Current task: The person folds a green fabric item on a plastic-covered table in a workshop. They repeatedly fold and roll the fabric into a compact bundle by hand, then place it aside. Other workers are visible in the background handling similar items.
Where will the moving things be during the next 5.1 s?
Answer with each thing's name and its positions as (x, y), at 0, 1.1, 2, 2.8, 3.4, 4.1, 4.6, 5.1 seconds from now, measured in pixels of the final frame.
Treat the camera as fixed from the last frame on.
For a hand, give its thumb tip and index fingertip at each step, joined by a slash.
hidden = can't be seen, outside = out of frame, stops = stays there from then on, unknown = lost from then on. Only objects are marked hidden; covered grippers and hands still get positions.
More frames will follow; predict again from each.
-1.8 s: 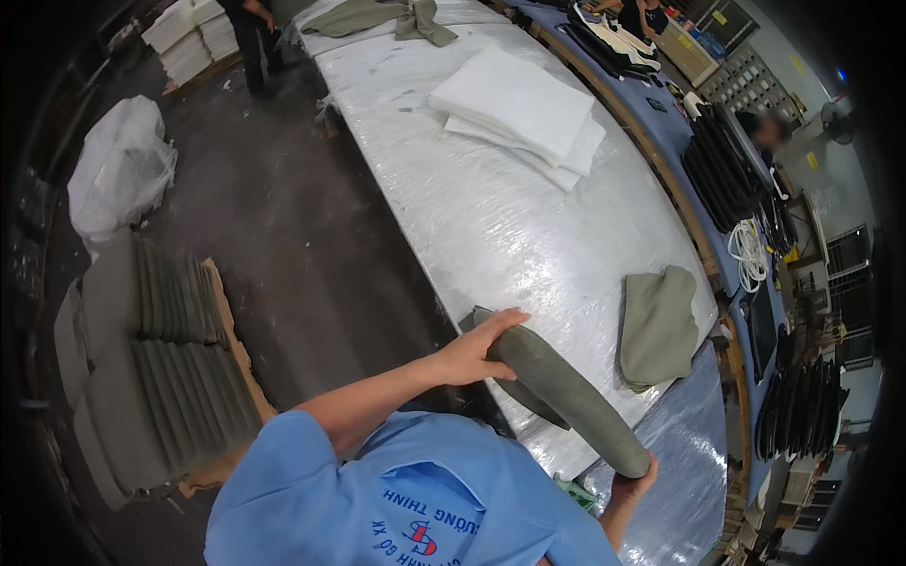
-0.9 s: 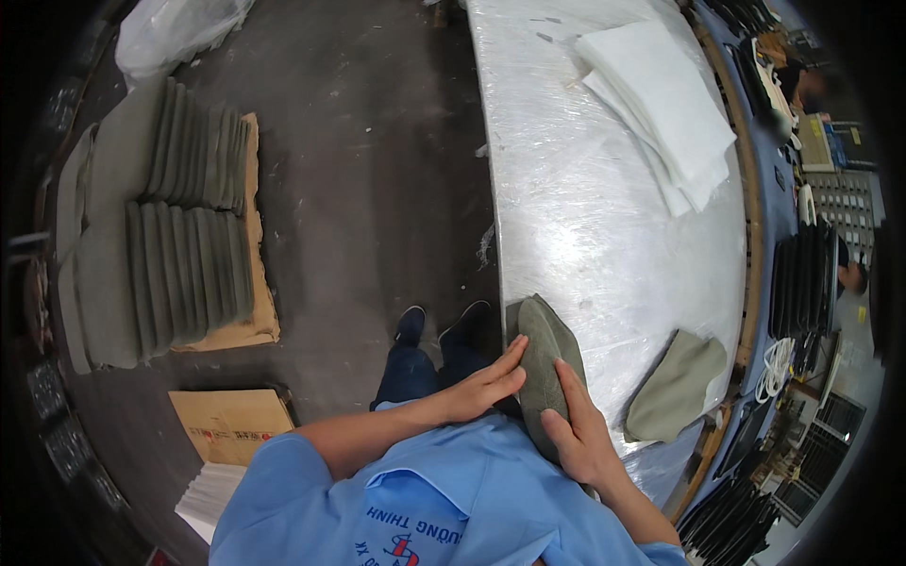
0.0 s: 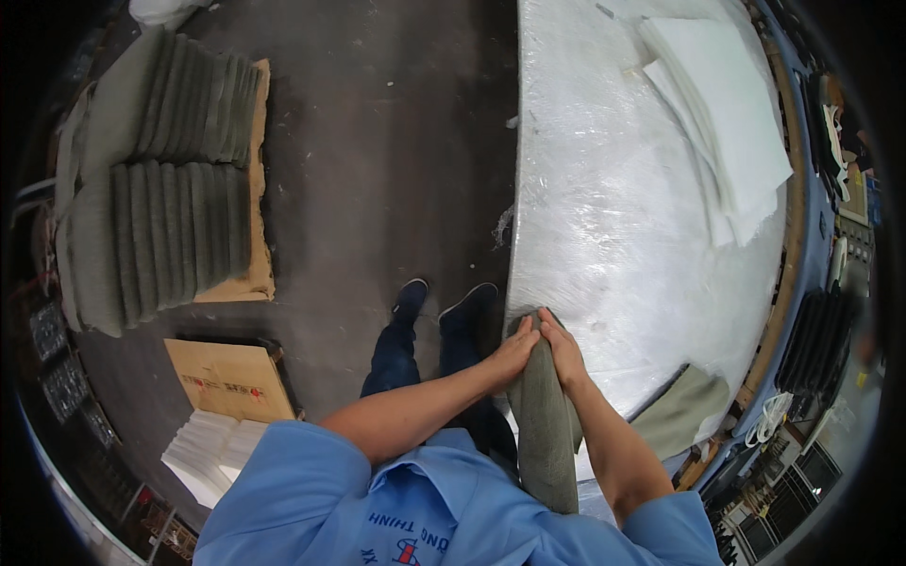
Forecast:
green fabric-covered cushion: (544, 408) (625, 476) (620, 459) (605, 458) (606, 456) (607, 463) (612, 466) (616, 467)
left hand: (537, 328)/(529, 315) (700, 446)/(718, 388) (690, 462)/(710, 415) (705, 430)/(710, 419) (707, 453)/(701, 443) (713, 446)/(704, 441) (728, 439)/(713, 435) (735, 454)/(718, 432)
right hand: (543, 323)/(538, 309) (717, 490)/(730, 446) (681, 470)/(696, 459) (708, 482)/(716, 458) (697, 477)/(694, 457) (704, 469)/(691, 450) (704, 476)/(696, 458) (698, 471)/(694, 456)

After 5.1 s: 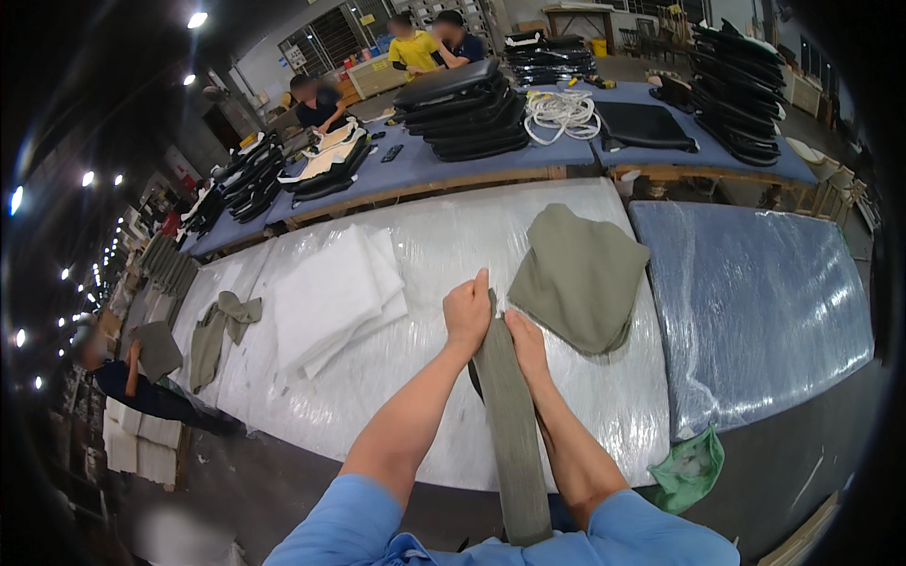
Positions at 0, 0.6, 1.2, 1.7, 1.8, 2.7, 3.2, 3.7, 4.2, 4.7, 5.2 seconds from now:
green fabric-covered cushion: (510, 416) (512, 421) (510, 422) (505, 423) (507, 424) (504, 425) (504, 417) (487, 422) (492, 425) (491, 405) (479, 368)
left hand: (488, 269)/(479, 302) (492, 307)/(502, 321) (498, 313)/(509, 318) (495, 305)/(507, 315) (493, 305)/(506, 313) (469, 307)/(476, 323) (478, 281)/(476, 303) (458, 282)/(472, 290) (497, 325)/(486, 317) (480, 295)/(478, 300) (402, 281)/(412, 287)
right hand: (513, 308)/(499, 324) (519, 284)/(514, 299) (511, 267)/(518, 296) (497, 272)/(508, 289) (498, 272)/(506, 286) (510, 283)/(498, 304) (509, 303)/(493, 319) (491, 293)/(492, 306) (465, 281)/(483, 302) (506, 276)/(513, 284) (504, 442)/(545, 380)

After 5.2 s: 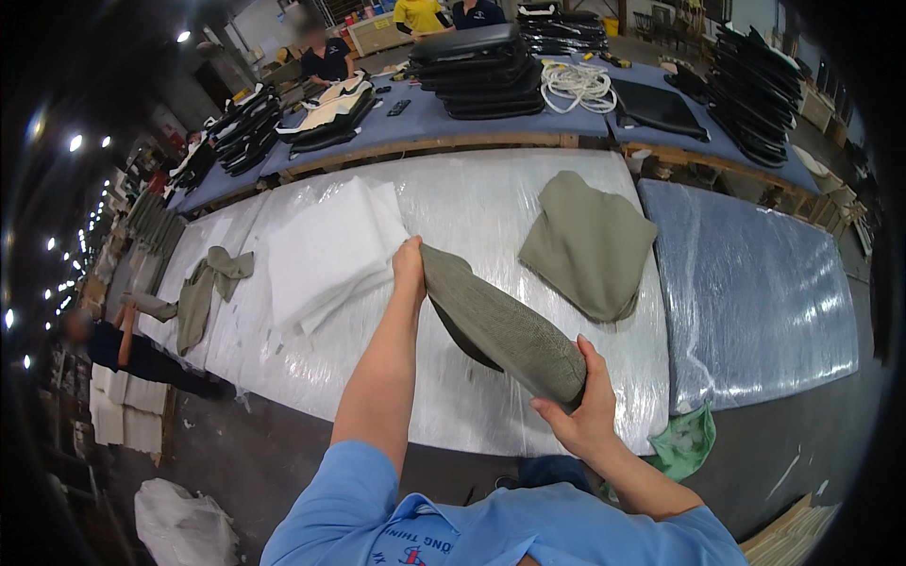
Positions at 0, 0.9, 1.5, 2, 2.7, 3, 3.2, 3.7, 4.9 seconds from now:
green fabric-covered cushion: (501, 328) (525, 324) (516, 314) (539, 292) (546, 291) (544, 298) (527, 323) (527, 348) (512, 351)
left hand: (414, 235)/(423, 242) (464, 401)/(410, 372) (533, 352)/(502, 326) (553, 257)/(510, 236) (577, 264)/(524, 228) (509, 260)/(518, 237) (493, 257)/(501, 242) (511, 293)/(506, 270) (471, 298)/(493, 280)
right hand: (536, 404)/(580, 342) (591, 207)/(584, 206) (526, 218)/(518, 209) (530, 220)/(516, 218) (548, 206)/(526, 211) (559, 199)/(539, 200) (547, 234)/(527, 231) (551, 295)/(547, 267) (544, 290)/(538, 278)

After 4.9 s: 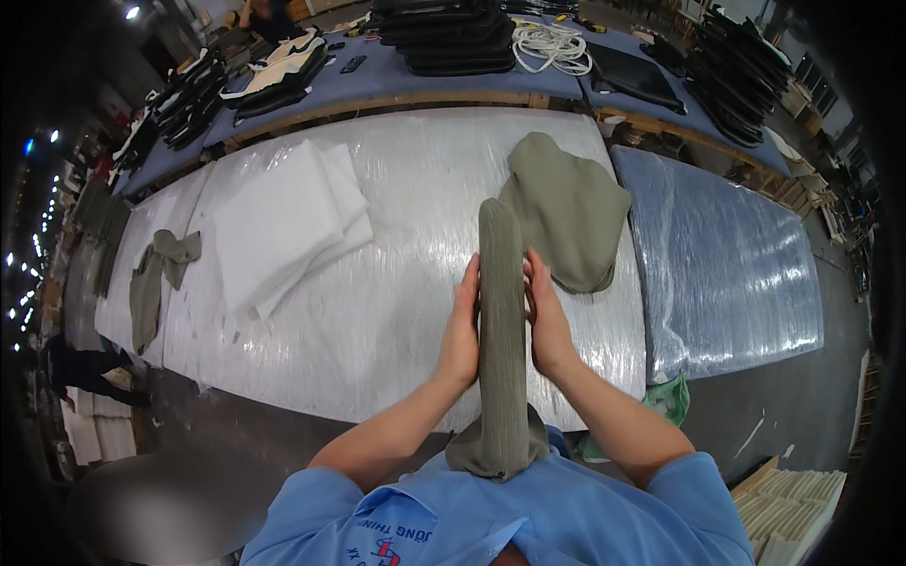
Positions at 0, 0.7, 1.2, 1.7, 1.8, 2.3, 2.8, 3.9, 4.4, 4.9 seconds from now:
green fabric-covered cushion: (503, 340) (503, 337) (513, 336) (511, 329) (512, 327) (514, 321) (516, 317) (508, 310) (514, 312) (516, 315)
left hand: (458, 284)/(477, 259) (473, 248)/(482, 226) (480, 203)/(496, 194) (465, 184)/(500, 186) (466, 173)/(502, 177) (497, 160)/(492, 160) (500, 155)/(498, 155) (479, 166)/(501, 166) (495, 158)/(488, 152) (481, 206)/(488, 200)
right hand: (540, 274)/(525, 255) (531, 263)/(526, 236) (532, 214)/(516, 198) (533, 195)/(501, 199) (530, 181)/(497, 196) (535, 195)/(508, 188) (529, 173)/(501, 189) (518, 156)/(506, 150) (530, 175)/(513, 157) (530, 219)/(520, 190)

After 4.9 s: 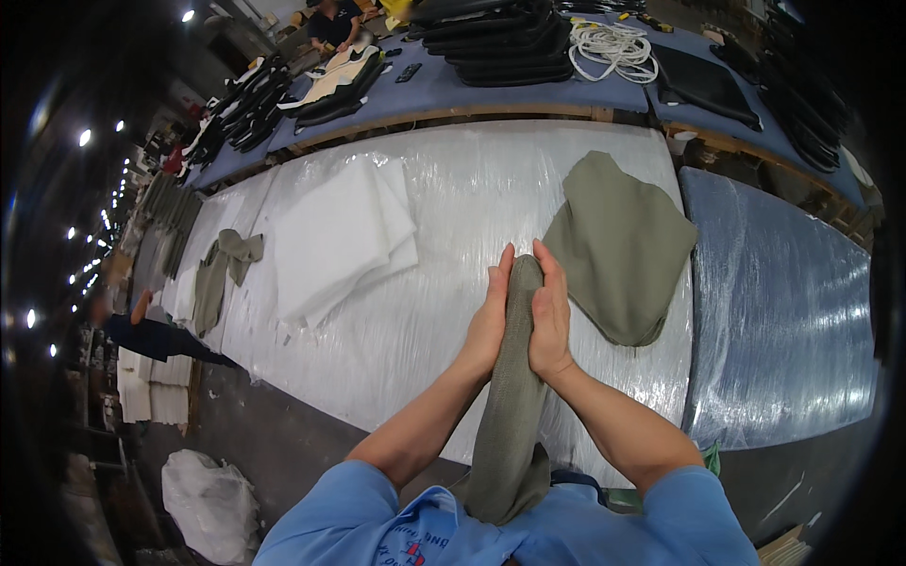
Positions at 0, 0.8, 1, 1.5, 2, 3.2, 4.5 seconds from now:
green fabric-covered cushion: (514, 388) (511, 392) (508, 394) (508, 401) (512, 408) (514, 436) (518, 398)
left hand: (490, 266)/(510, 250) (500, 289)/(503, 262) (496, 326)/(498, 289) (481, 395)/(488, 343) (487, 465)/(485, 394) (495, 493)/(492, 432) (500, 371)/(493, 322)
right hand: (541, 286)/(541, 245) (533, 305)/(542, 261) (527, 340)/(545, 290) (522, 396)/(543, 335) (525, 433)/(543, 372) (541, 485)/(550, 419) (541, 351)/(547, 306)

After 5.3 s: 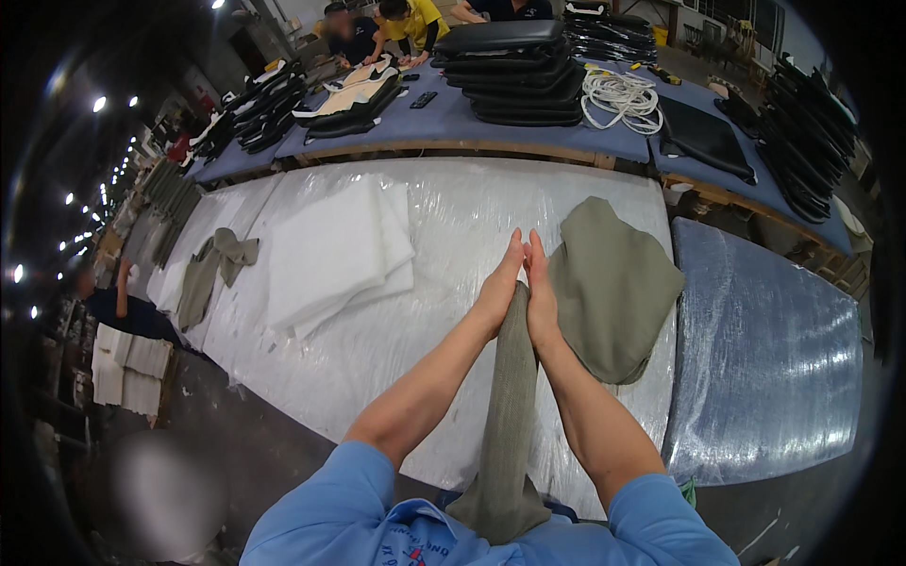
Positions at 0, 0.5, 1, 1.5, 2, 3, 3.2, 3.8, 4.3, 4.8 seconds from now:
green fabric-covered cushion: (510, 410) (518, 412) (515, 409) (507, 411) (506, 410) (499, 408) (493, 411) (524, 417) (495, 429) (456, 409)
left hand: (514, 237)/(517, 235) (514, 242)/(513, 228) (521, 273)/(517, 261) (525, 279)/(522, 261) (508, 265)/(517, 252) (510, 337)/(486, 304) (498, 348)/(475, 307) (487, 339)/(460, 313) (429, 298)/(450, 274) (402, 387)/(414, 347)
right hand: (542, 256)/(531, 232) (544, 240)/(525, 236) (554, 257)/(529, 250) (550, 257)/(521, 248) (533, 255)/(518, 239) (505, 268)/(485, 270) (498, 270)/(474, 276) (499, 278)/(487, 281) (502, 375)/(499, 312) (490, 347)/(459, 329)

